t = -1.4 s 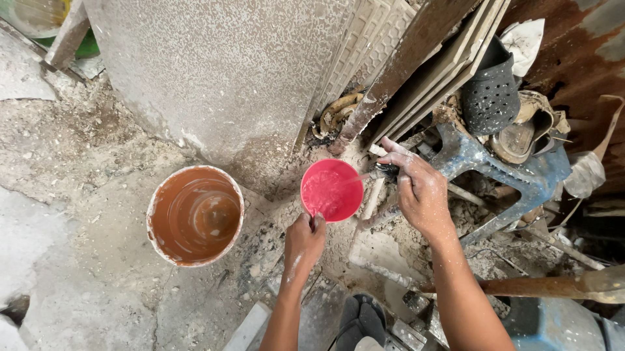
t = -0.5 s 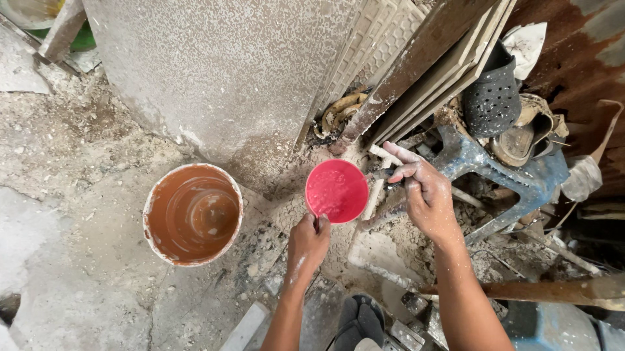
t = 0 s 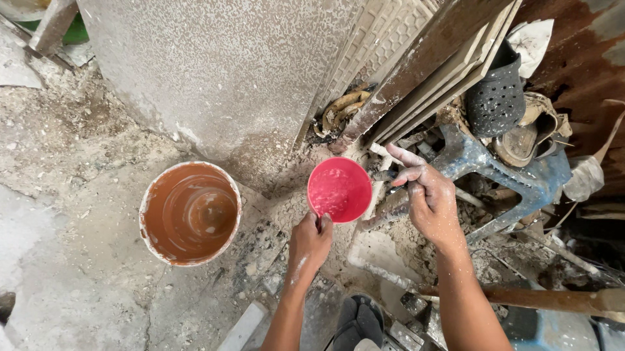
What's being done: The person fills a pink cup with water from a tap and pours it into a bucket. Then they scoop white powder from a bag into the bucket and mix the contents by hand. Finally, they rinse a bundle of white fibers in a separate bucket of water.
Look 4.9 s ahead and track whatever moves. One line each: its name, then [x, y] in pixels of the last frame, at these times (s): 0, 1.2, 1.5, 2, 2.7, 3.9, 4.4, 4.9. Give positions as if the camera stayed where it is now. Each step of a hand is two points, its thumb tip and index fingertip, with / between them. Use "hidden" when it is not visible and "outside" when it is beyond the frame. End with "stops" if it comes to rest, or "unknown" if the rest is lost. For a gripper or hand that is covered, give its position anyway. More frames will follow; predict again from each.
pink plastic cup: [339, 190] [168, 211] [156, 224] [240, 112] outside outside hidden hidden
orange bucket: [190, 214] [190, 214] [190, 214] [190, 214] [190, 214] hidden outside outside
left hand: [326, 219]/[326, 228] [173, 236]/[164, 243] [163, 255]/[155, 257] [248, 170]/[247, 148] outside unknown
right hand: [416, 184]/[401, 185] [246, 246]/[233, 233] [222, 248]/[216, 230] [370, 201]/[360, 190] [457, 200]/[434, 189] unknown

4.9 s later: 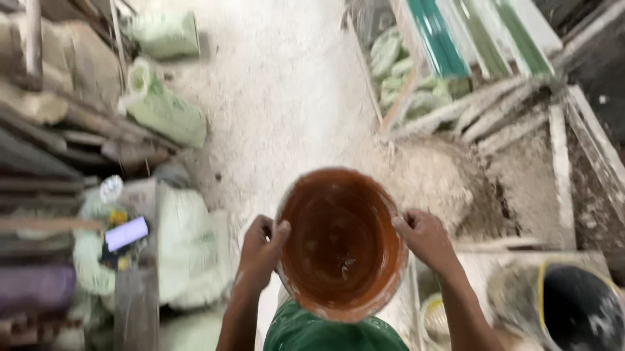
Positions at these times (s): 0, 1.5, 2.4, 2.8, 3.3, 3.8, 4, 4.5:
orange bucket: [341, 244] outside outside outside outside outside outside outside
left hand: [286, 221]/[280, 231] outside outside outside outside outside outside outside
right hand: [396, 220]/[406, 230] outside outside outside outside outside outside outside

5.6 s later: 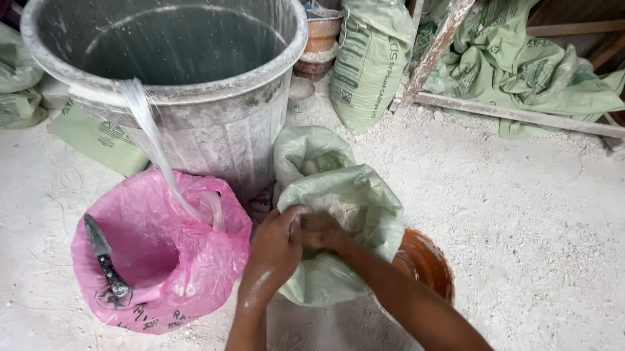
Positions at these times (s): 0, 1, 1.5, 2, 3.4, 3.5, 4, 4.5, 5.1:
open green bag of white powder: [340, 229] [336, 243] [339, 245] [300, 245] [334, 240] [335, 238] [333, 239] [324, 240] [309, 236]
left hand: [289, 223]/[300, 206] [282, 221]/[289, 208] [295, 234]/[298, 215] [342, 221]/[319, 199] [287, 227]/[285, 200] [286, 231]/[282, 201] [284, 226]/[277, 197] [308, 212]/[287, 194] [330, 217]/[305, 200]
right hand: [288, 219]/[304, 225] [295, 271]/[299, 264] [303, 247]/[306, 239] [374, 238]/[362, 227] [287, 228]/[294, 213] [279, 237]/[285, 222] [299, 268]/[300, 253] [307, 245]/[307, 233] [412, 258]/[405, 250]

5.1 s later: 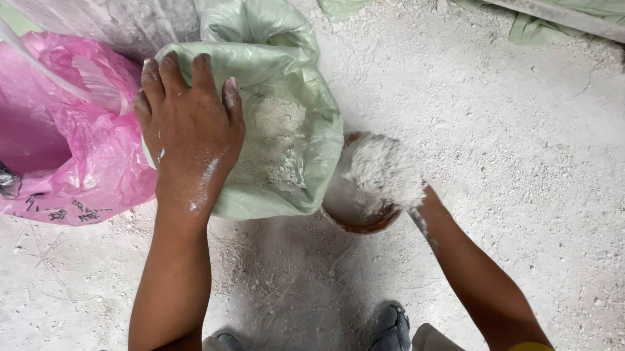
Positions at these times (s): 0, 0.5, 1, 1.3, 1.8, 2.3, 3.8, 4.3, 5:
open green bag of white powder: [262, 133] [256, 130] [243, 119] [231, 116] [235, 124] [238, 128] [241, 122] [228, 108] [231, 119]
left hand: [229, 82]/[196, 56] [213, 94]/[183, 63] [178, 101]/[179, 65] [181, 105]/[180, 69] [179, 108]/[184, 74] [191, 98]/[175, 68] [174, 103]/[187, 69] [167, 79]/[170, 40] [183, 80]/[188, 49]
right hand: [356, 154]/[354, 147] [363, 148]/[361, 148] [247, 134]/[253, 122] [243, 122]/[251, 116] [248, 161]/[254, 155] [253, 138]/[256, 132] [256, 137]/[263, 133] [255, 127]/[266, 129] [249, 157]/[260, 156]

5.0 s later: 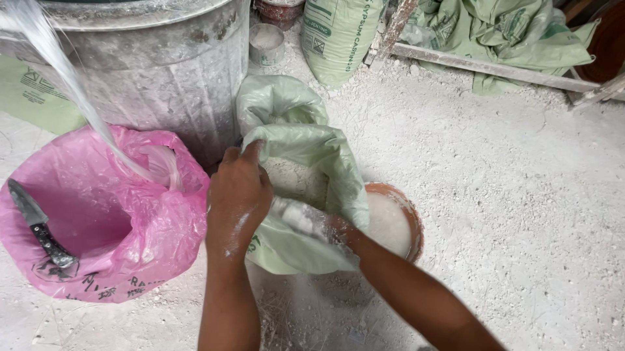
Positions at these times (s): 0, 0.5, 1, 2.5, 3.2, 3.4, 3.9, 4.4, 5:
open green bag of white powder: [301, 197] [314, 201] [324, 200] [304, 194] [313, 198] [320, 198] [323, 198] [309, 195] [299, 187]
left hand: [258, 167]/[261, 140] [290, 154]/[271, 128] [315, 155]/[292, 130] [255, 171]/[255, 140] [291, 153]/[270, 125] [300, 156]/[277, 130] [305, 155]/[280, 128] [253, 173]/[253, 142] [251, 180]/[251, 141]
right hand: [289, 224]/[295, 220] [309, 198]/[307, 198] [390, 212]/[385, 213] [275, 227]/[273, 205] [335, 201]/[327, 182] [388, 206]/[379, 189] [401, 223]/[394, 211] [297, 213]/[293, 193] [258, 186]/[264, 175]

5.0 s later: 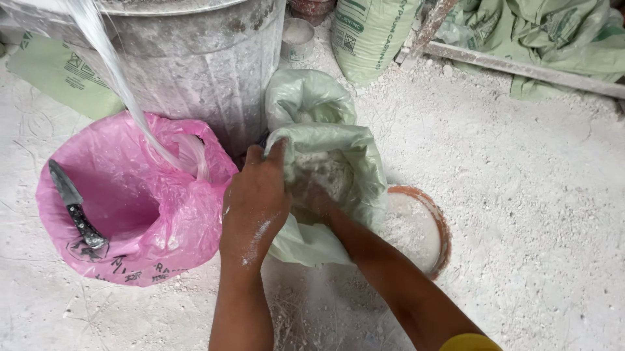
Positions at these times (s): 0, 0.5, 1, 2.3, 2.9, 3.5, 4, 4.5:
open green bag of white powder: [325, 193] [334, 198] [338, 199] [341, 196] [329, 184] [334, 194] [340, 199] [352, 199]
left hand: [275, 183]/[278, 142] [286, 171]/[289, 135] [298, 160]/[289, 132] [280, 157]/[284, 136] [276, 154]/[277, 121] [288, 159]/[291, 129] [313, 147]/[293, 122] [348, 145]/[330, 118]
right hand: [280, 186]/[286, 175] [295, 208]/[287, 205] [352, 177]/[325, 181] [312, 188]/[310, 180] [298, 193]/[301, 187] [298, 215]/[294, 215] [351, 172]/[327, 186] [421, 205]/[411, 216]

